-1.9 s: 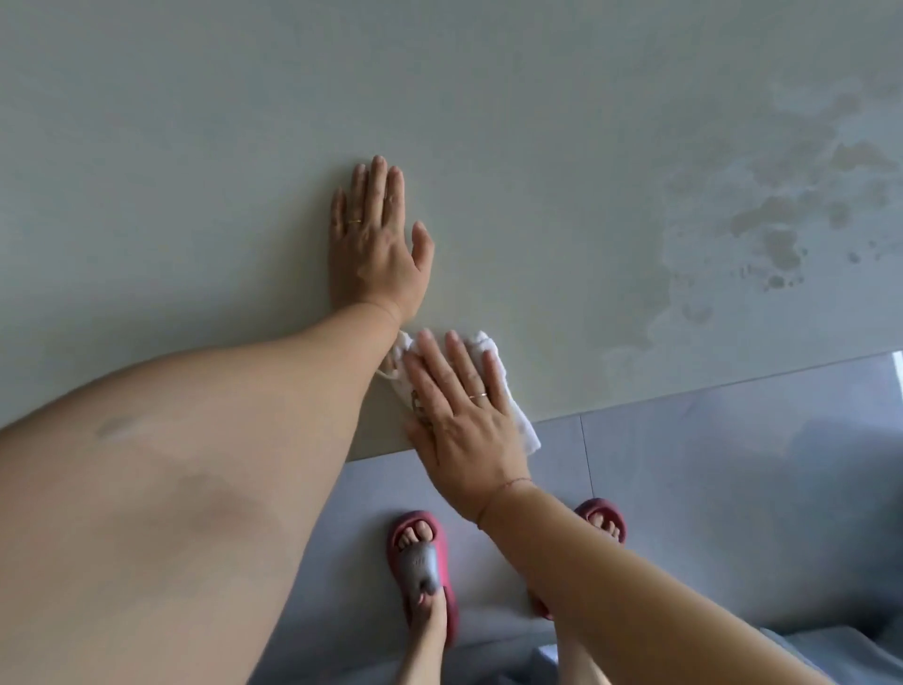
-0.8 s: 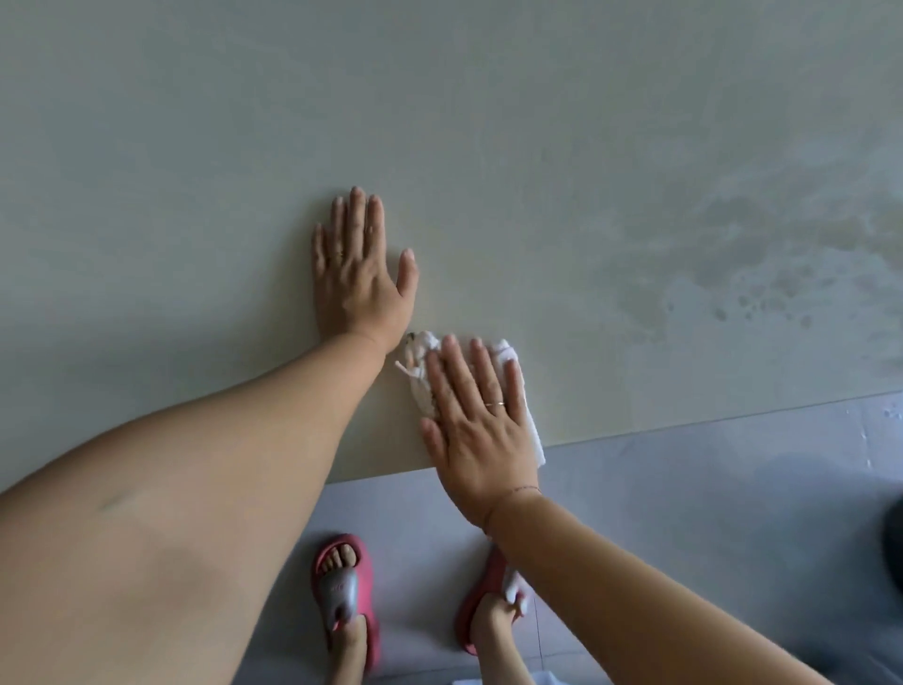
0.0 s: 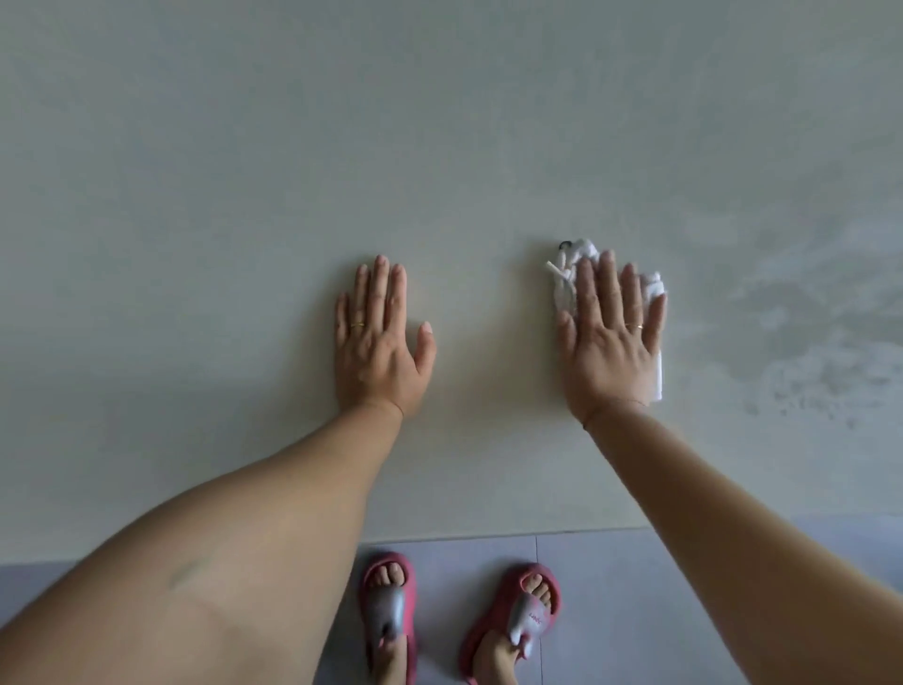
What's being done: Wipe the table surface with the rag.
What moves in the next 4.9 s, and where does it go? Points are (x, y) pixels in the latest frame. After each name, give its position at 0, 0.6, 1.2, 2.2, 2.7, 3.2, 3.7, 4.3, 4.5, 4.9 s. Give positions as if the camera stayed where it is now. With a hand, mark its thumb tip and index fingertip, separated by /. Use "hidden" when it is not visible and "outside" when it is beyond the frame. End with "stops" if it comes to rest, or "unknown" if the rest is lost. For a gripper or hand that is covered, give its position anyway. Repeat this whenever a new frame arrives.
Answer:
white patterned rag: (608, 319) (533, 293) (475, 266) (501, 167) (480, 107) (475, 68) (464, 23) outside outside outside
left hand: (420, 325)/(393, 270) (419, 327)/(392, 274) (421, 329)/(390, 274) (427, 127)/(400, 86) (421, 117)/(396, 84) (425, 121)/(395, 86) stops
right hand: (570, 309)/(595, 257) (488, 290)/(520, 237) (432, 278)/(446, 220) (456, 187)/(459, 132) (439, 122)/(439, 75) (435, 83)/(433, 33) (432, 46)/(419, 2) outside outside outside

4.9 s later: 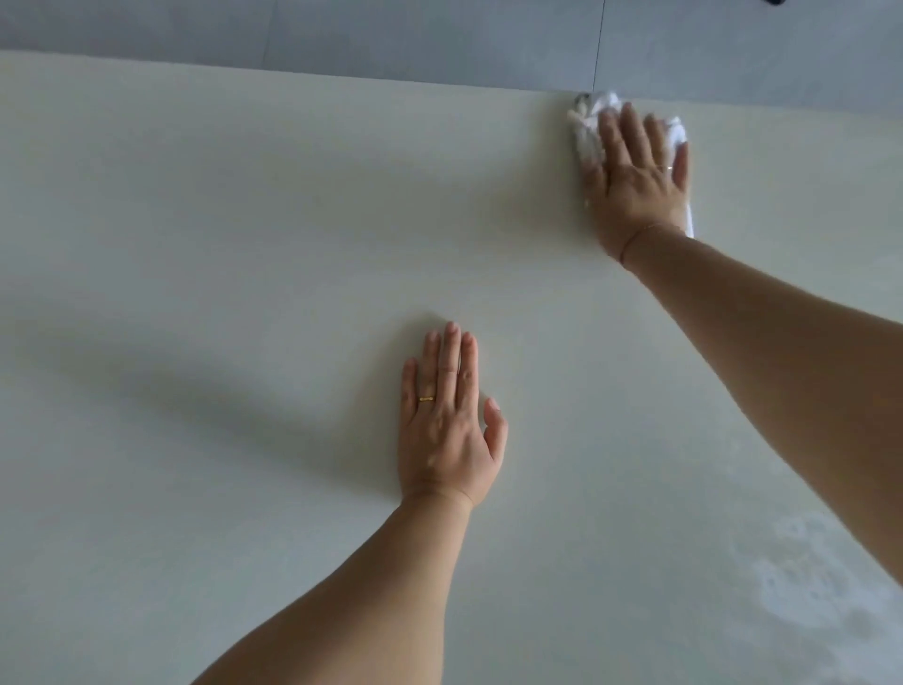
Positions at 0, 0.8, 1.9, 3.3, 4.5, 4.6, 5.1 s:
white patterned rag: (635, 165) (613, 126) (619, 264) (743, 476) outside (769, 677) outside
left hand: (482, 399)/(460, 338) (480, 399)/(459, 339) (479, 399)/(456, 338) (483, 400)/(459, 338) (589, 673)/(558, 602) stops
right hand: (592, 156)/(607, 112) (573, 108)/(605, 70) (575, 266)/(585, 210) (701, 483)/(720, 421) outside/(663, 625) outside/(742, 613) outside

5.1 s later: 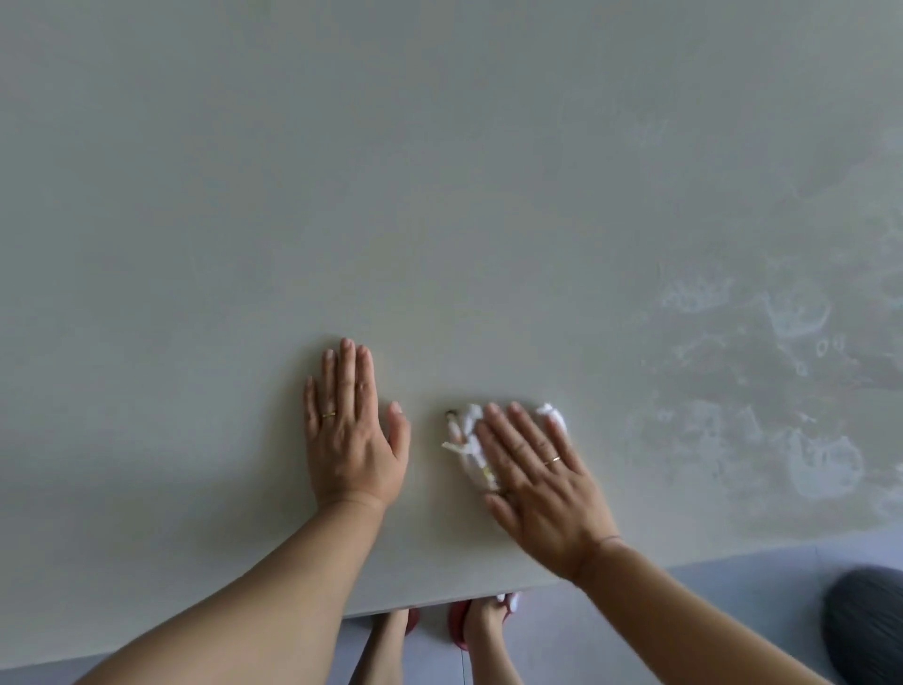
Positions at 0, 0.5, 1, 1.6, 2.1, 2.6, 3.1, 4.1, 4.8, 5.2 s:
white patterned rag: (508, 459) (456, 548) (574, 560) (633, 631) (654, 613) (635, 555) (686, 517) (657, 456) (739, 283) (720, 250)
left hand: (387, 403)/(356, 350) (387, 402)/(356, 349) (390, 405)/(359, 352) (586, 493)/(614, 525) (639, 595)/(625, 545) (580, 513)/(576, 513) (584, 454)/(578, 409) (574, 357)/(545, 303) stops
right hand: (488, 481)/(489, 416) (422, 607)/(427, 515) (595, 598)/(544, 520) (685, 596)/(623, 529) (696, 609)/(682, 574) (697, 525)/(696, 553) (710, 512)/(728, 472) (604, 472)/(617, 407) (702, 268)/(733, 228) (675, 244)/(692, 200)

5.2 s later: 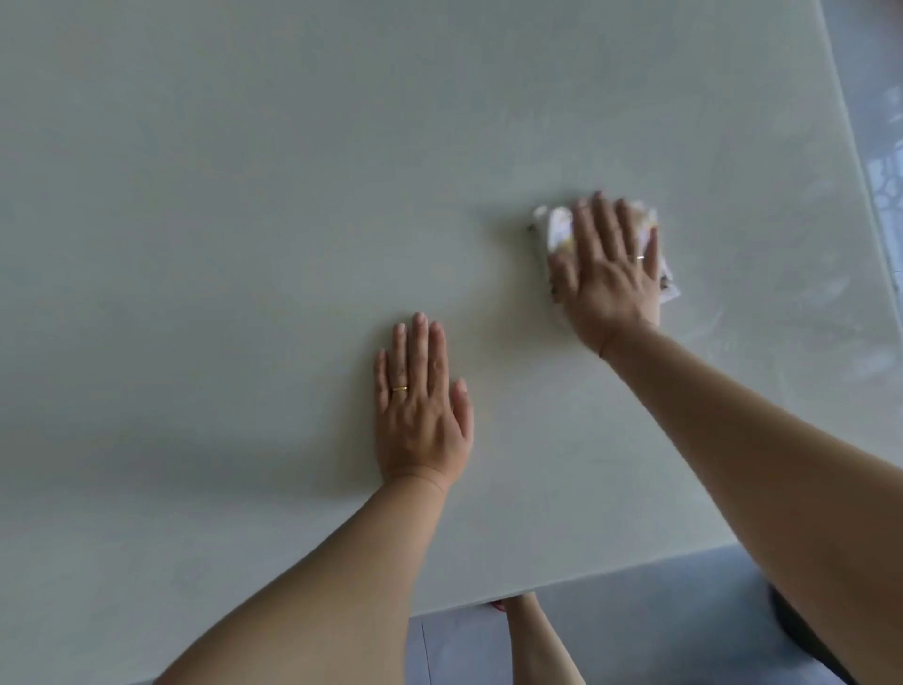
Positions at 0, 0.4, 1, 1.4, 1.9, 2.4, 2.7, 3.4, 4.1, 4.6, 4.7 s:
white patterned rag: (604, 257) (509, 298) (527, 244) (471, 227) (474, 154) (446, 109) (532, 42) (437, 22) outside outside outside
left hand: (451, 381)/(426, 328) (452, 380)/(427, 332) (449, 383)/(424, 331) (409, 268)/(369, 219) (392, 156)/(355, 111) (394, 155)/(358, 120) (394, 158)/(355, 113) (394, 161)/(356, 119) (428, 94)/(385, 48) (427, 101)/(386, 53) (427, 102)/(385, 52)
right hand: (558, 254)/(575, 205) (464, 304)/(488, 249) (498, 269)/(494, 217) (426, 261)/(430, 206) (438, 180)/(436, 131) (415, 133)/(411, 83) (486, 32)/outside (412, 40)/outside outside outside outside

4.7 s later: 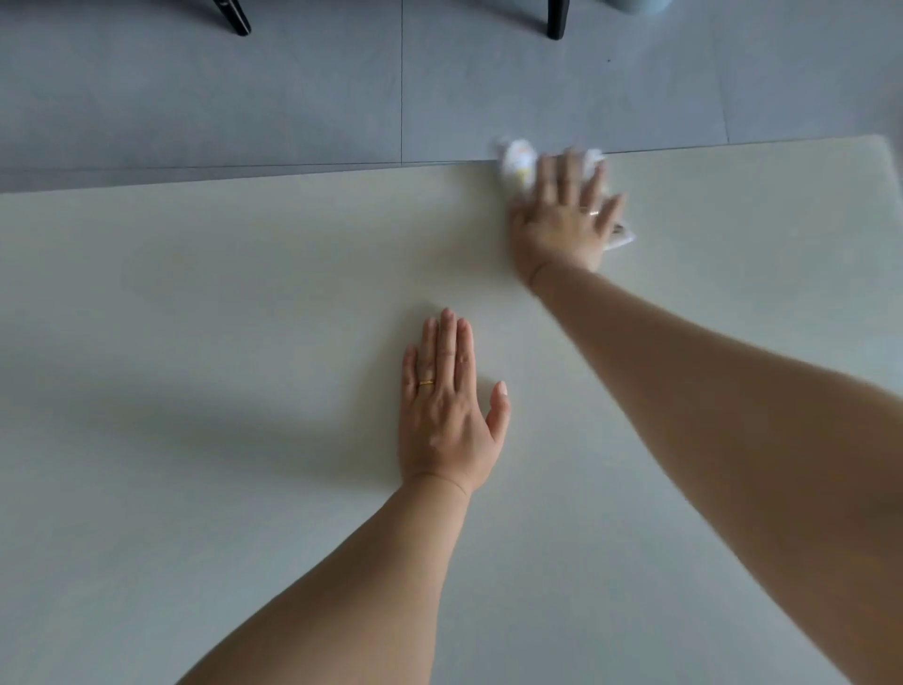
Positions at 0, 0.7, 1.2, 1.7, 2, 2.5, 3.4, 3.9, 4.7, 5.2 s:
white patterned rag: (563, 199) (625, 211) (680, 278) (712, 342) (628, 409) (679, 473) (752, 589) (805, 646) outside outside
left hand: (493, 385)/(455, 325) (491, 382)/(453, 323) (492, 381)/(454, 323) (492, 382)/(454, 322) (494, 385)/(457, 323) (492, 391)/(452, 336) (597, 619)/(551, 541) (596, 620)/(553, 542) outside outside
right hand: (522, 193)/(546, 153) (595, 221)/(597, 173) (645, 288)/(653, 238) (670, 347)/(687, 298) (594, 428)/(597, 371) (649, 493)/(652, 432) (716, 611)/(715, 536) (756, 645)/(767, 574) outside outside

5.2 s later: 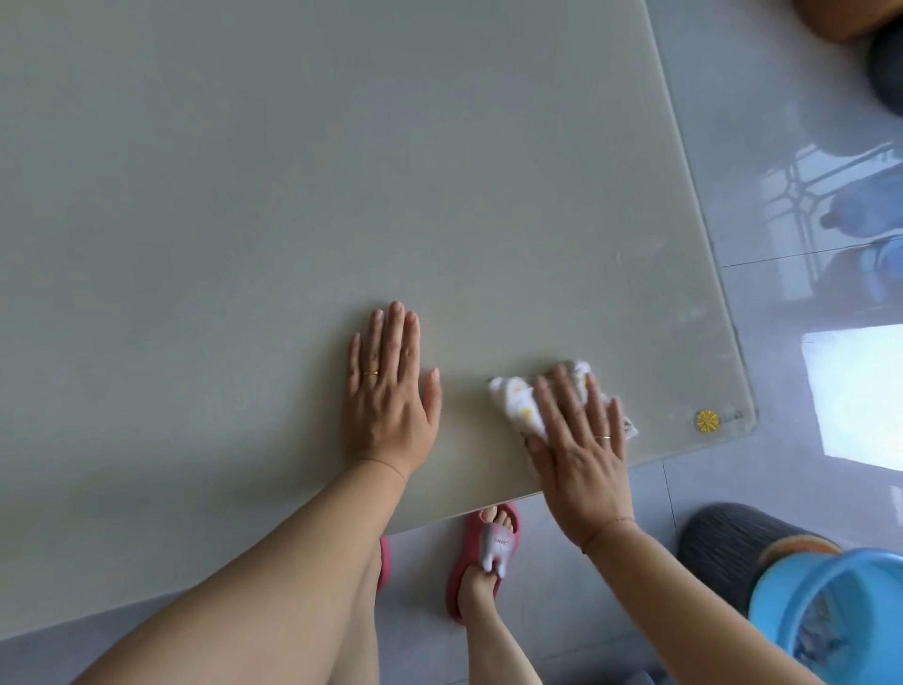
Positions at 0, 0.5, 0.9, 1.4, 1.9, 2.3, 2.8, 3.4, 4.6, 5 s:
white patterned rag: (562, 411) (654, 409) (702, 386) (682, 322) (644, 270) (630, 213) (602, 164) (543, 114) outside outside
left hand: (426, 367)/(402, 316) (448, 359)/(431, 306) (522, 306)/(490, 254) (522, 307)/(489, 259) (518, 310)/(485, 263) (517, 309)/(484, 261) (518, 257)/(488, 209) (481, 107)/(449, 68) (468, 108)/(441, 66) (472, 29)/outside
right hand: (532, 430)/(540, 379) (625, 416)/(642, 371) (674, 395)/(689, 350) (659, 324)/(673, 283) (603, 276)/(622, 237) (593, 214)/(620, 178) (563, 166)/(589, 128) (516, 136)/(510, 96) outside outside

